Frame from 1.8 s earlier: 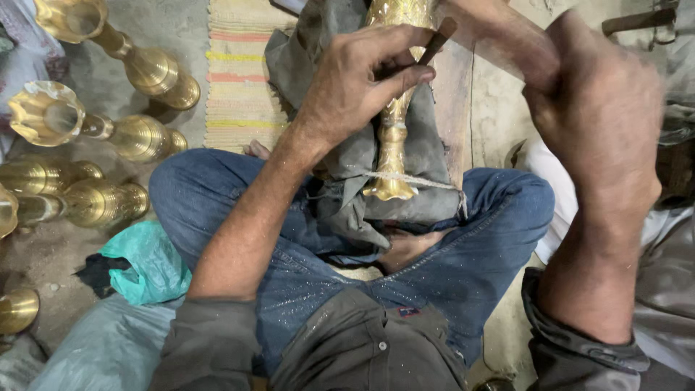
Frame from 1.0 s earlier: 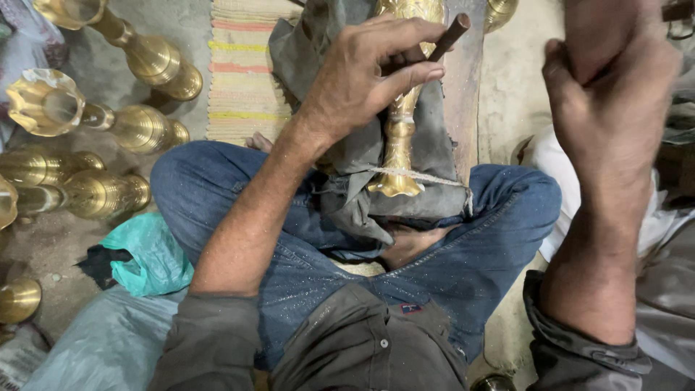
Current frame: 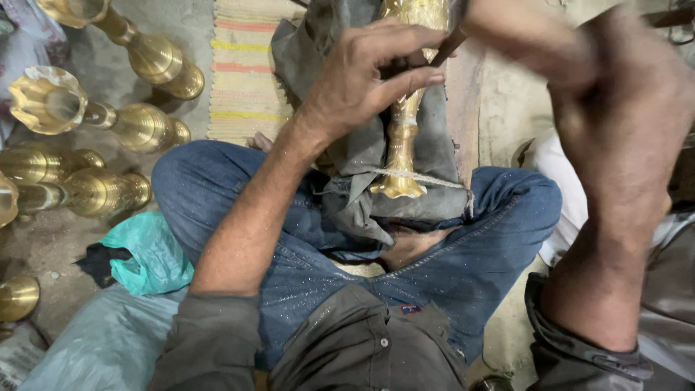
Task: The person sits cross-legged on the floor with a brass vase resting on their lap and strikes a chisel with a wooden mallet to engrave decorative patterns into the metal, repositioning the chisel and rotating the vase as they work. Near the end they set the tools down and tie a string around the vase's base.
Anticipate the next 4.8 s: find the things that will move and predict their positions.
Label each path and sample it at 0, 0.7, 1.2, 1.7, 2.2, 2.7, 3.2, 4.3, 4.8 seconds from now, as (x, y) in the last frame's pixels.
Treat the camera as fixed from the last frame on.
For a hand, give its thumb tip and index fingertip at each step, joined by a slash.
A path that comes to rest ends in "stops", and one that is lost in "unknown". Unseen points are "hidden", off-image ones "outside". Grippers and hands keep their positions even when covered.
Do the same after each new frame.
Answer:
dark metal chisel: (443, 52) (444, 51) (443, 57) (440, 61) (434, 70) outside (407, 52) stops
wooden mallet: (543, 46) (568, 42) (605, 42) (527, 54) (519, 61) (599, 126) (511, 49) (512, 11) (516, 33)
left hand: (443, 78)/(451, 36) (442, 79)/(450, 39) (442, 86)/(450, 44) (435, 92)/(445, 50) (433, 98)/(440, 64) (404, 29)/outside (412, 82)/(408, 42) (414, 83)/(408, 47) (416, 83)/(412, 46)
right hand: (573, 82)/(590, 58) (575, 82)/(585, 71) (568, 83)/(587, 77) (570, 85)/(581, 72) (553, 87)/(574, 75) (530, 99)/(565, 92) (472, 84)/(497, 69) (523, 55)/(550, 21) (546, 40)/(559, 21)

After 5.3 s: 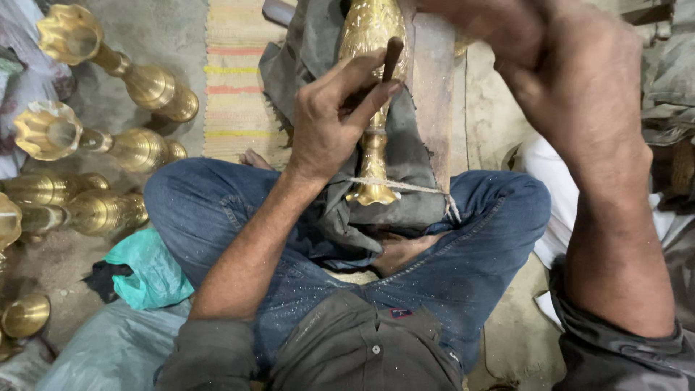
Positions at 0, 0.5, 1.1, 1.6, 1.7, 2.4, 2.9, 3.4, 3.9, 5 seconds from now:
wooden mallet: (500, 24) (483, 28) (519, 21) (513, 23) (471, 40) (502, 28) (472, 37) (477, 28) (507, 20) (482, 22)
right hand: (509, 58)/(524, 17) (511, 53)/(533, 24) (509, 48)/(530, 14) (513, 58)/(524, 46) (518, 52)/(525, 34) (508, 56)/(524, 27) (517, 55)/(526, 33) (524, 53)/(529, 43) (518, 50)/(532, 28) (520, 54)/(532, 25)

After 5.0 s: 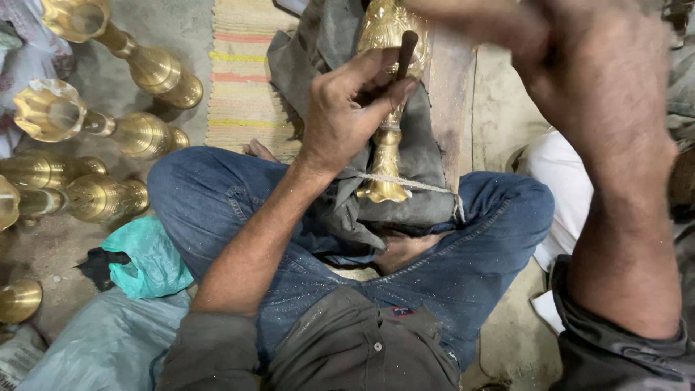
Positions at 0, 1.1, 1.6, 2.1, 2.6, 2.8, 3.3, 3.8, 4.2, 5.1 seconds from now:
dark metal chisel: (404, 60) (401, 67) (400, 65) (398, 64) (330, 30) (374, 53) (387, 79) stops
wooden mallet: (500, 22) (484, 32) (484, 32) (524, 27) (511, 32) (487, 30) (446, 33) (446, 65) stops
left hand: (411, 89)/(403, 56) (409, 94)/(401, 64) (406, 95)/(402, 62) (404, 95)/(402, 62) (351, 54)/(345, 20) (377, 87)/(369, 54) (386, 108)/(382, 72) (384, 110)/(382, 82) (384, 108)/(381, 77) (384, 105)/(380, 75)
right hand: (535, 56)/(550, 28) (536, 62)/(544, 36) (527, 66)/(535, 33) (533, 61)/(550, 51) (490, 59)/(528, 35) (468, 72)/(503, 37) (462, 64)/(472, 23) (458, 81)/(477, 52) (461, 87)/(476, 62) (461, 76)/(474, 58)

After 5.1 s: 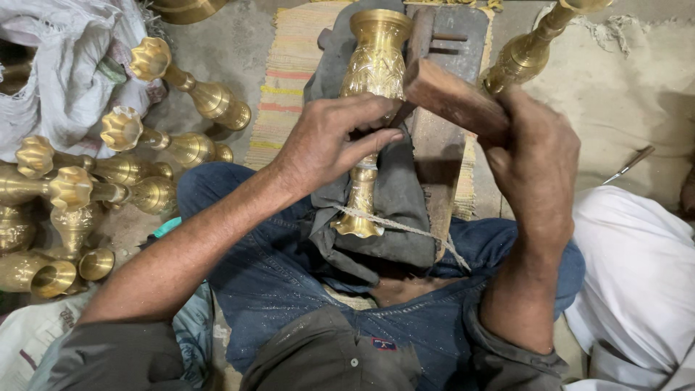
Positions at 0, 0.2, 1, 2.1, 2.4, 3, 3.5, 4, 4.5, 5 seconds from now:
dark metal chisel: (400, 116) (401, 116) (402, 114) (400, 114) (401, 113) (399, 111) (396, 111) (394, 112) (393, 111) (341, 72)
wooden mallet: (465, 104) (467, 106) (485, 90) (479, 101) (514, 79) (483, 99) (510, 84) (466, 106) (463, 106) (512, 89)
left hand: (394, 141)/(394, 113) (393, 144)/(393, 110) (393, 139)/(397, 109) (392, 140)/(396, 107) (390, 141)/(395, 113) (390, 140)/(395, 107) (389, 139)/(392, 106) (388, 138)/(390, 107) (391, 138)/(392, 106) (355, 98)/(354, 67)
right hand: (484, 117)/(498, 100) (489, 129)/(502, 102) (476, 122)/(497, 93) (486, 124)/(501, 98) (497, 124)/(514, 107) (486, 123)/(504, 104) (485, 131)/(505, 102) (484, 133)/(500, 110) (487, 127)/(505, 106) (498, 123)/(531, 116)

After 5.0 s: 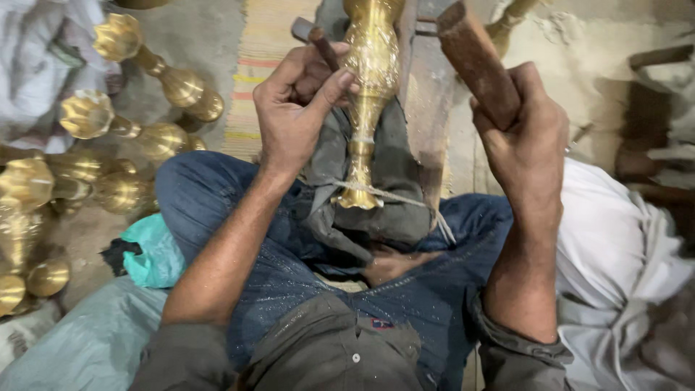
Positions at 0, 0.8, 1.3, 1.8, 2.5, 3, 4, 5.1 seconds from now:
engraved brass vase: (368, 89) (373, 88) (373, 88) (373, 88) (385, 98) (390, 100) (373, 96) (373, 96)
dark metal chisel: (328, 54) (395, 74) (401, 67) (401, 69) (290, 27) (383, 75) (391, 87) (396, 82)
wooden mallet: (483, 71) (489, 49) (477, 60) (491, 51) (423, 29) (442, 38) (527, 52) (514, 54)
left hand: (343, 80)/(340, 50) (400, 96)/(397, 66) (399, 94)/(395, 72) (401, 96)/(397, 66) (311, 19)/outside (397, 96)/(384, 63) (397, 105)/(388, 74) (400, 102)/(392, 70)
right hand: (472, 103)/(501, 95) (483, 76)/(507, 55) (486, 88)/(505, 54) (486, 82)/(503, 46) (397, 95)/outside (398, 90)/outside (526, 83)/(536, 60) (531, 96)/(534, 77)

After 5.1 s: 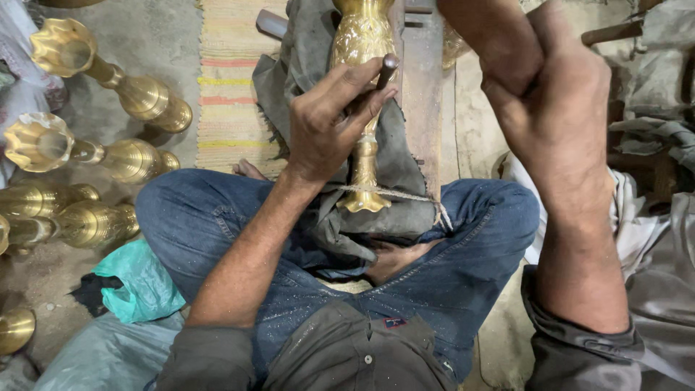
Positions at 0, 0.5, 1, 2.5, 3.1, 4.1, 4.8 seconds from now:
wooden mallet: (500, 41) (464, 65) (473, 54) (489, 51) (468, 61) (459, 57) (464, 53)
right hand: (517, 81)/(521, 63) (501, 77)/(519, 54) (503, 80)/(517, 57) (503, 80)/(522, 52) (497, 85)/(512, 62) (484, 63)/(507, 54) (483, 81)/(498, 53)

